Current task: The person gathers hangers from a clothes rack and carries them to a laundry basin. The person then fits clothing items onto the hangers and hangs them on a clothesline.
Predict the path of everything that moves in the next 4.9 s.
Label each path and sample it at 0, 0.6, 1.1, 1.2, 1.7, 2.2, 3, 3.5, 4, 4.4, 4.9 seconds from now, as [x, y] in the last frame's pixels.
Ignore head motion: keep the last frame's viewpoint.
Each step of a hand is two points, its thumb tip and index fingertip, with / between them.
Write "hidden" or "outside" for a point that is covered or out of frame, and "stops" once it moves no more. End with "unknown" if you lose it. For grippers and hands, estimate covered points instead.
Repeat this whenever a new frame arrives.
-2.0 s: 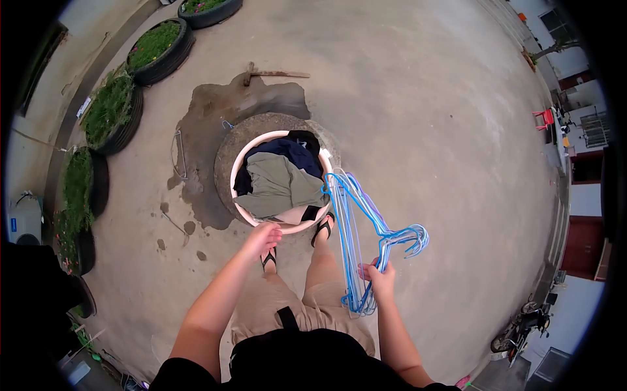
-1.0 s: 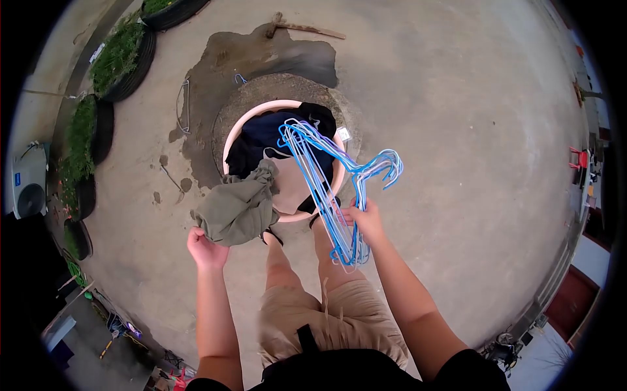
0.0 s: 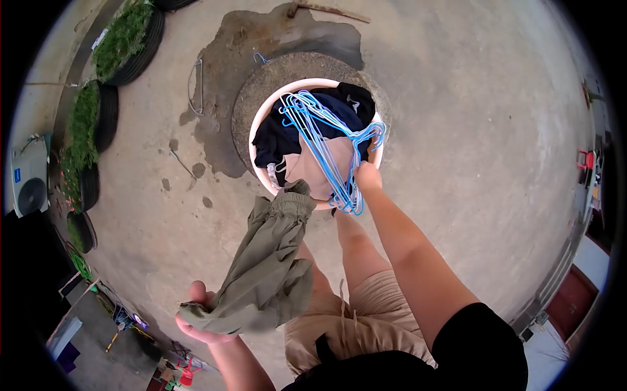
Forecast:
olive green pants: [263, 266] [194, 328] [161, 386] [160, 384] outside outside outside outside outside outside hidden
blue hanger: hidden [335, 198] [331, 222] [338, 219] [302, 260] [172, 317] [121, 378] hidden hidden hidden hidden
left hand: [178, 304]/[196, 293] [139, 336]/[146, 325] [114, 366]/[122, 363] [116, 365]/[124, 361] [116, 366]/[131, 369] outside [152, 384]/[160, 380] [110, 388]/[89, 373] unknown
right hand: [357, 168]/[361, 168] [325, 197]/[317, 189] [333, 213]/[328, 203] [344, 214]/[339, 203] [298, 270]/[288, 258] [195, 345]/[200, 329] outside unknown

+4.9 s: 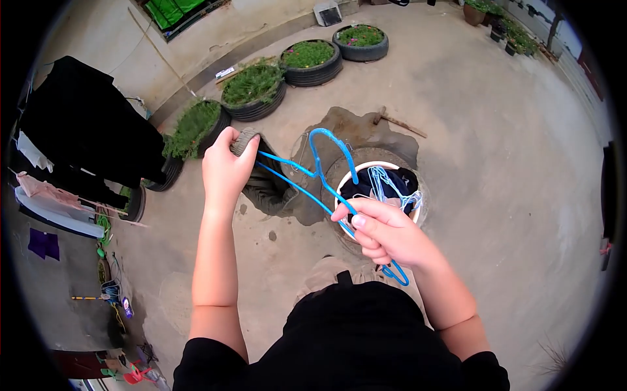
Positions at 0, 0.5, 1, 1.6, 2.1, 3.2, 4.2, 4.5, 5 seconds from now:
olive green pants: [268, 182] [272, 158] [246, 168] [247, 185] [253, 197] [288, 197] [291, 175] [311, 169] [293, 53]
blue hanger: [321, 191] [325, 139] [323, 141] [303, 93] [296, 124] [245, 141] [283, 115] [275, 116] [144, 41]
left hand: [256, 137]/[239, 146] [254, 124]/[234, 109] [238, 102]/[229, 96] [238, 111]/[231, 104] [219, 134]/[216, 143] [203, 161]/[195, 172] [212, 163]/[201, 152] [226, 177]/[233, 173] [162, 90]/[183, 91]
right hand: [356, 218]/[337, 218] [369, 155]/[351, 155] [386, 149]/[368, 148] [364, 202]/[353, 176] [322, 212]/[321, 198] [389, 168]/[388, 156] [384, 113]/[387, 107] [382, 87]/[385, 77] [226, 178]/[251, 103]

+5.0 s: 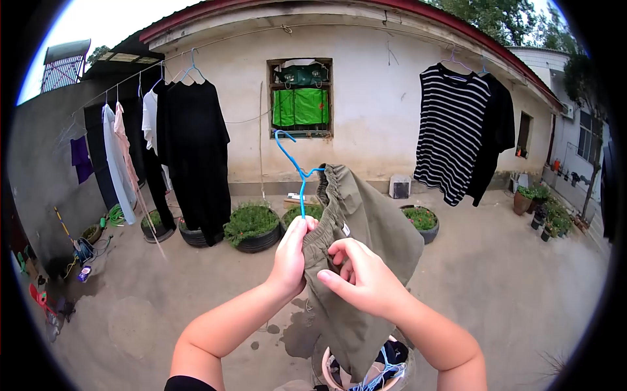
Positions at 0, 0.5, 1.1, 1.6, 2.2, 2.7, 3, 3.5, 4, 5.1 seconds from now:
olive green pants: [362, 244] [317, 225] [260, 119] [262, 125] [301, 200] stops
bunch of blue and white hangers: [384, 371] [384, 371] [384, 371] [384, 371] [384, 371] [384, 371] [384, 371] [392, 338] [389, 344] [395, 364]
blue hanger: [308, 191] [289, 145] [242, 59] [236, 66] hidden hidden hidden hidden hidden hidden
white hanger: [368, 386] [368, 386] [368, 386] [368, 386] [368, 386] [368, 386] [368, 386] [368, 386] [359, 371] outside
left hand: [303, 221]/[311, 228] [308, 157]/[311, 161] [247, 74]/[247, 67] [240, 74]/[242, 73] [319, 237]/[323, 234] [345, 352]/[344, 351] [344, 346]/[345, 343] [349, 343]/[350, 344] [360, 334]/[370, 331] [366, 332]/[369, 324]
right hand: [324, 274]/[339, 255] [315, 185]/[323, 180] [250, 72]/[254, 76] [241, 72]/[245, 74] [358, 220]/[359, 216] [371, 376]/[383, 370] [367, 388]/[391, 379] [360, 379]/[385, 373] [370, 379]/[373, 382] [362, 390]/[361, 390]

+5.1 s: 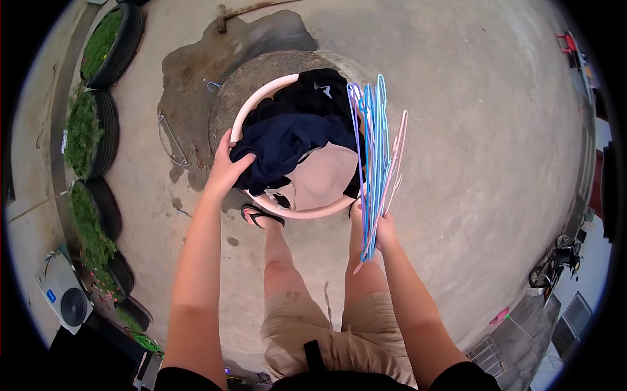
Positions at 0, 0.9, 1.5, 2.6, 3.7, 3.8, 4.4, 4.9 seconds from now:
bunch of blue and white hangers: [373, 161] [346, 146] [329, 139] stops
white hanger: [390, 181] [330, 155] [310, 144] [305, 160] [305, 202] [299, 213] [257, 337] hidden
navy blue shorts: [279, 145] [247, 165] [111, 168] [177, 277] [188, 295] [192, 308] [317, 370] [257, 384]
left hand: [248, 155]/[231, 131] [166, 178]/[185, 157] [80, 233]/[92, 213] [132, 337]/[143, 329] [148, 369]/[164, 364] [156, 384]/[171, 379] outside outside
right hand: [368, 210]/[366, 210] [346, 191]/[350, 188] [337, 186]/[341, 180] [350, 160]/[354, 157] [311, 203]/[307, 207] [296, 222]/[291, 227] [290, 369]/[278, 323] outside

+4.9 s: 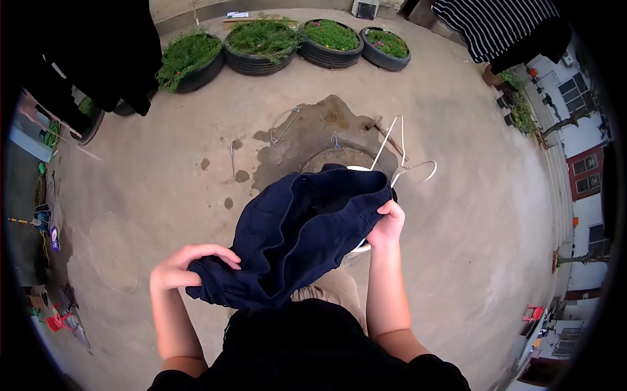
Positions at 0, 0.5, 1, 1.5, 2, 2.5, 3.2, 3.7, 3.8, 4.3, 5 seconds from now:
white hanger: [398, 156] [405, 167] [408, 173] [369, 182] [333, 191] [430, 184] [415, 209] [367, 234] [357, 242] [328, 248] [339, 235]
navy blue shorts: [294, 233] [305, 222] [291, 218] [290, 225] [292, 223] [307, 236] [319, 230] [252, 218] [236, 214] [239, 213] [304, 234]
left hand: [200, 282]/[235, 262] [257, 243]/[258, 241] [213, 161]/[232, 167] [250, 155]/[279, 159] [275, 210]/[287, 172] [227, 205]/[226, 203] [241, 190]/[250, 191] [243, 168]/[230, 177] [237, 164]/[224, 175] [223, 160]/[212, 169] [294, 197]/[281, 200]
right hand: [381, 210]/[372, 184] [367, 220]/[374, 207] [389, 211]/[385, 190] [369, 206]/[377, 207] [323, 231]/[339, 229] [380, 207]/[399, 212] [391, 219]/[404, 221] [406, 252]/[392, 243] [407, 261]/[391, 253] [380, 268]/[362, 263] [362, 253]/[349, 246]

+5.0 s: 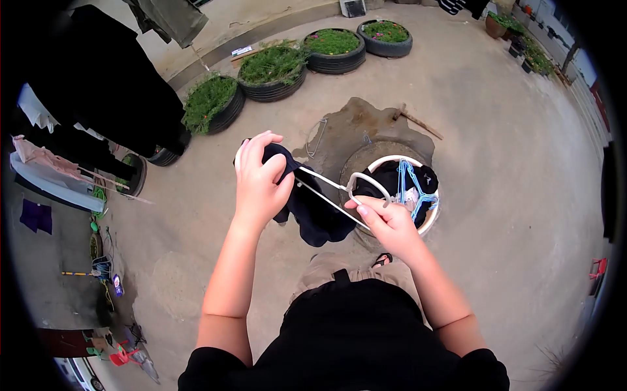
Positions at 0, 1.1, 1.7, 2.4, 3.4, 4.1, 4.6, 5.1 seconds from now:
white hanger: [335, 195] [291, 166] [275, 174] [301, 185] [341, 117] [349, 139] [339, 144] [251, 91]
navy blue shorts: [306, 200] [286, 230] [297, 212] [322, 209] [308, 183] [342, 203] [353, 191] [342, 167]
left hand: [290, 172]/[278, 175] [224, 168]/[220, 187] [212, 183]/[210, 191] [245, 186]/[238, 194] [160, 144]/[172, 139] [252, 176]/[244, 157] [261, 181]/[244, 162] [184, 150]/[180, 163]
right hand: [360, 207]/[350, 205] [361, 200]/[357, 205] [388, 171]/[388, 180] [383, 186]/[376, 161] [418, 143]/[406, 115] [427, 155]/[413, 130] [424, 147]/[419, 124] [463, 134]/[466, 137]

